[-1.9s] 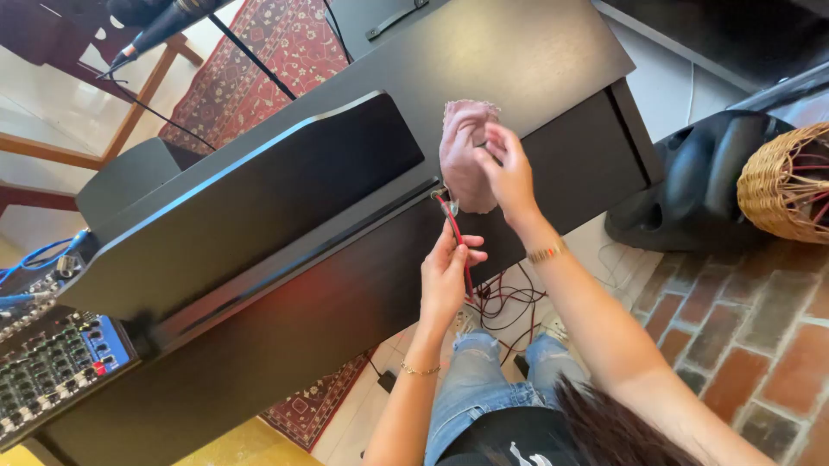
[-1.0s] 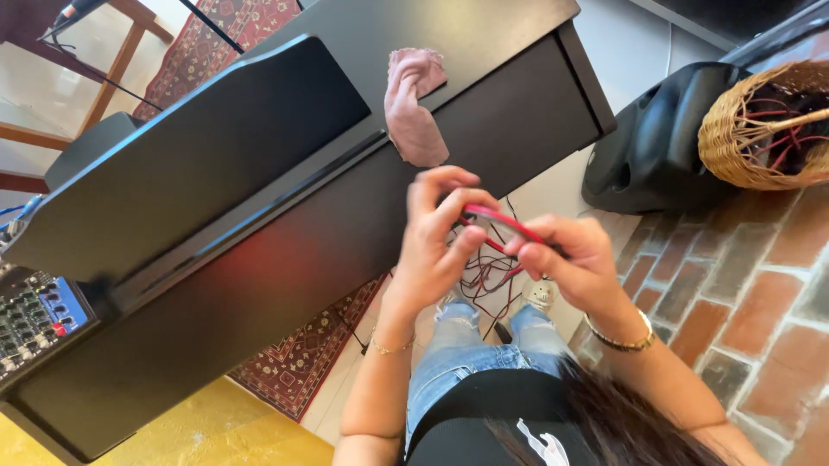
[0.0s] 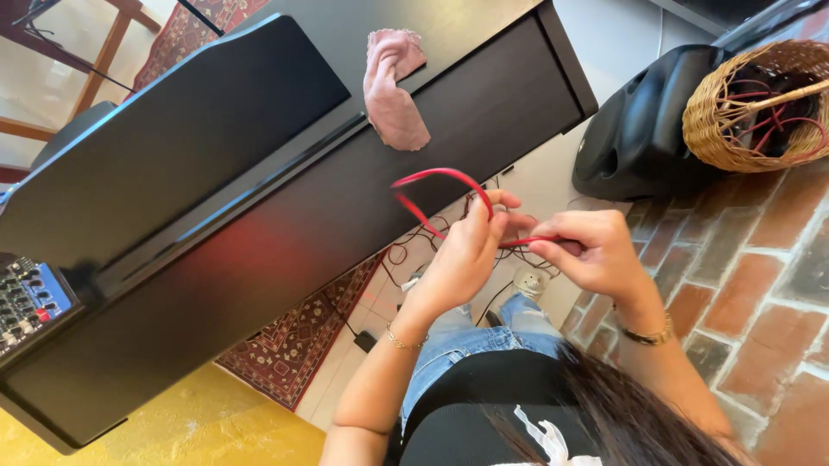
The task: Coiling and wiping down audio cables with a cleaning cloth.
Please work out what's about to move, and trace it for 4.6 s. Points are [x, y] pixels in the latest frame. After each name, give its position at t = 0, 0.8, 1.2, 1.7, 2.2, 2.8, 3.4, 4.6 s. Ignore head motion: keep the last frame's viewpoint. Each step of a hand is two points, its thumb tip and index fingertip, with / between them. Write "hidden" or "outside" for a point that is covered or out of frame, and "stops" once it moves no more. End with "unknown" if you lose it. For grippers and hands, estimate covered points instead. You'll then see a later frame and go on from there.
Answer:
red and black audio cable: [453, 205] [440, 184] [443, 240] [484, 257] [457, 219] [451, 238] [458, 229] [478, 222]
left hand: [507, 208]/[513, 203] [427, 234]/[451, 256] [486, 250]/[481, 239] [464, 282]/[466, 266] [436, 249]/[461, 217] [436, 236]/[448, 222] [421, 208]/[428, 240] [470, 237]/[477, 251]
right hand: [534, 245]/[538, 240] [498, 202]/[493, 217] [491, 291]/[481, 286] [512, 272]/[493, 183] [478, 186]/[474, 182] [452, 223]/[460, 215] [486, 232]/[462, 221] [500, 239]/[512, 207]

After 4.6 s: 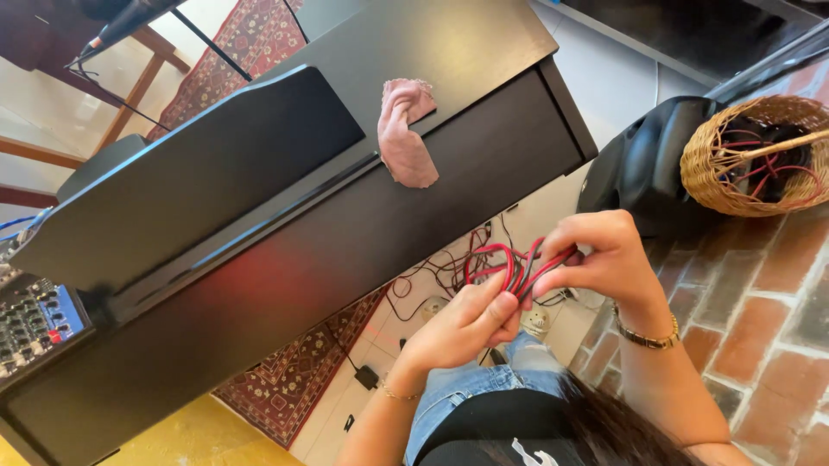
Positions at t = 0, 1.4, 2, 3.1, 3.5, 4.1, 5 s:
red and black audio cable: [516, 272] [364, 247] [343, 190] [474, 286] [356, 241] [413, 228] [314, 240]
left hand: [509, 287]/[514, 301] [264, 298]/[313, 329] [363, 210]/[372, 217] [435, 232]/[478, 275] [264, 211]/[293, 241] [455, 225]/[457, 229] [258, 280]/[277, 261]
right hand: [536, 289]/[548, 258] [482, 293]/[485, 283] [496, 285]/[502, 284] [509, 230]/[482, 241] [471, 258]/[464, 273] [478, 319]/[472, 309] [526, 267]/[523, 268]

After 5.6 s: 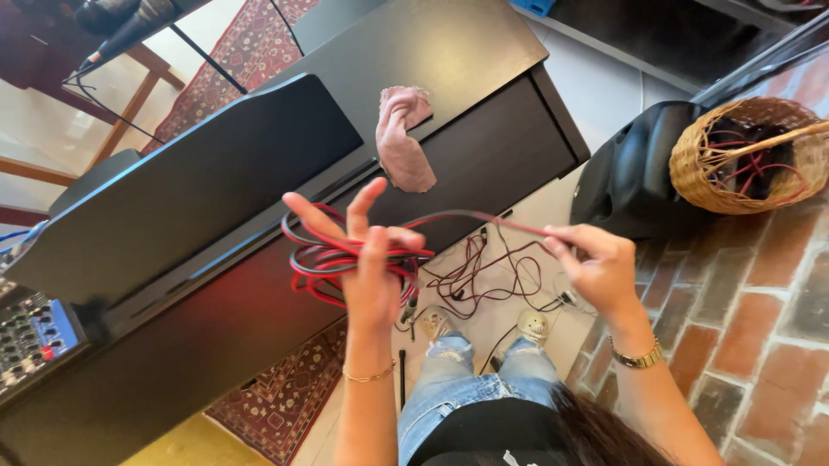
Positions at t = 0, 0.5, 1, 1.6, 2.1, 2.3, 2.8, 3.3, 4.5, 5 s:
red and black audio cable: [350, 256] [490, 259] [551, 258] [432, 261] [427, 266] [419, 265] [433, 272] [468, 260] [496, 243] [552, 278]
left hand: [376, 230]/[293, 194] [537, 270]/[556, 243] [573, 306]/[561, 316] [410, 257]/[451, 281] [368, 270]/[420, 289] [331, 277]/[391, 285] [484, 241]/[464, 235] [521, 248]/[514, 270] [572, 259]/[560, 246] [615, 347]/[600, 314]
right hand: [555, 231]/[557, 221] [549, 287]/[551, 269] [574, 245]/[555, 202] [515, 275]/[519, 283] [601, 235]/[588, 231] [573, 245]/[580, 244] [598, 340]/[592, 329] [691, 182]/[670, 201] [575, 264]/[574, 260] [587, 260]/[589, 229]

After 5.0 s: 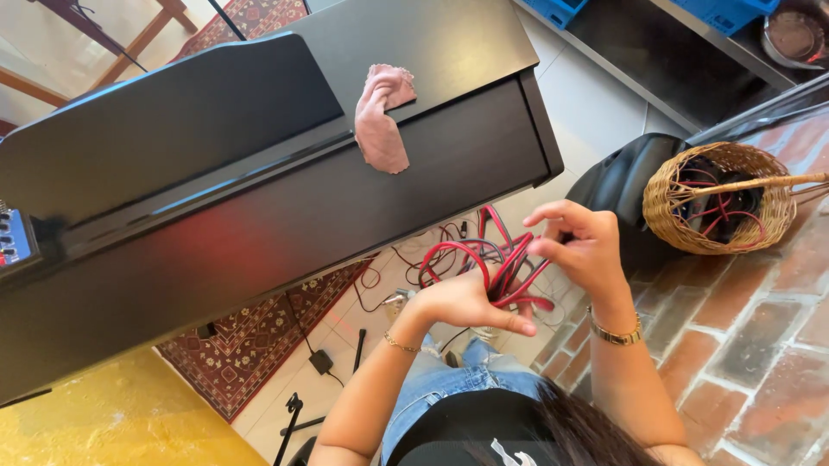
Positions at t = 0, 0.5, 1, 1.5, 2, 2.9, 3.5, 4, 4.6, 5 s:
red and black audio cable: [490, 265] [465, 260] [376, 222] [314, 216] [425, 239] [453, 272] [451, 277] [465, 259] [449, 247] [340, 216]
left hand: [528, 334]/[528, 306] [450, 309]/[460, 311] [308, 218]/[333, 230] [332, 189]/[346, 184] [478, 243]/[480, 242] [468, 275]/[465, 268] [466, 256]/[458, 245] [471, 290]/[460, 266] [430, 259]/[435, 250] [253, 266]/[302, 257]
right hand: [524, 253]/[532, 225] [535, 227]/[501, 222] [495, 254]/[493, 257] [481, 270]/[488, 265] [496, 272]/[483, 252] [490, 301]/[479, 225] [493, 295]/[461, 237] [479, 242]/[479, 224] [463, 289]/[483, 207] [487, 278]/[479, 287]

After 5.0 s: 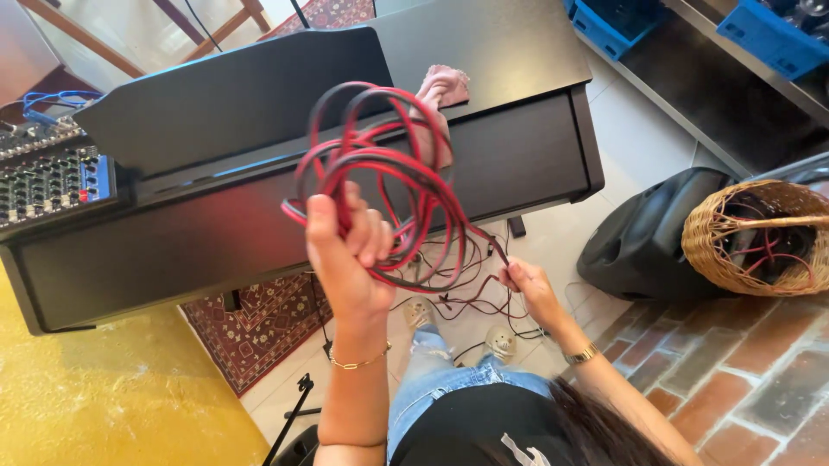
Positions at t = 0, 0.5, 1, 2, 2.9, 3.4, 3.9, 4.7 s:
red and black audio cable: [386, 184] [488, 230] [417, 219] [515, 287] [448, 265] [373, 197] [354, 206] [470, 250]
left hand: [316, 197]/[356, 200] [521, 243]/[493, 234] [375, 199]/[407, 210] [525, 291]/[529, 294] [394, 266]/[418, 272] [364, 215]/[350, 176] [424, 208]/[364, 166] [494, 307]/[505, 242]
right hand: [511, 271]/[501, 281] [506, 326]/[514, 308] [617, 220]/[621, 220] [532, 266]/[558, 229] [551, 265]/[551, 258] [563, 248]/[564, 230] [502, 293]/[493, 271] [508, 292]/[534, 239]

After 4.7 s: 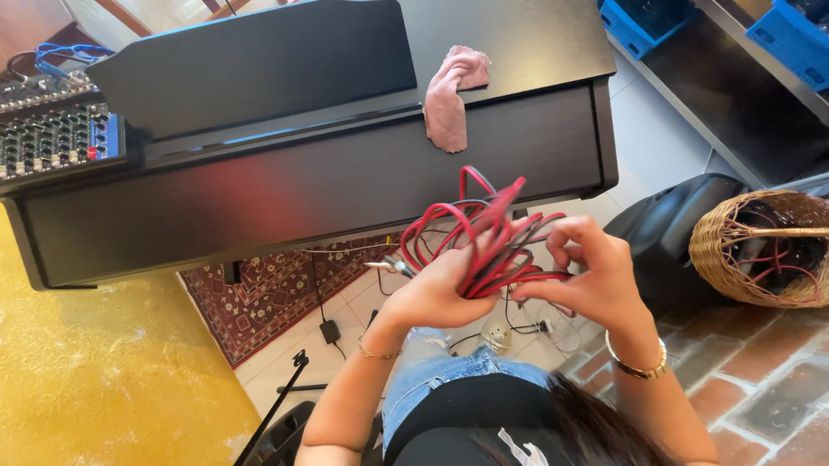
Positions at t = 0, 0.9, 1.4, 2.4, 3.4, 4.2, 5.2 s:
red and black audio cable: [482, 243] [491, 310] [427, 215] [488, 281] [377, 228] [431, 235] [391, 223]
left hand: [502, 303]/[519, 238] [446, 345]/[478, 331] [453, 236]/[449, 226] [512, 336]/[504, 312] [342, 245]/[346, 248] [473, 265]/[469, 263] [362, 238]/[377, 228]
right hand: [517, 289]/[549, 237] [619, 194]/[604, 210] [508, 287]/[509, 277] [532, 290]/[531, 267] [480, 286]/[479, 265] [491, 292]/[482, 278] [480, 278]/[470, 269]

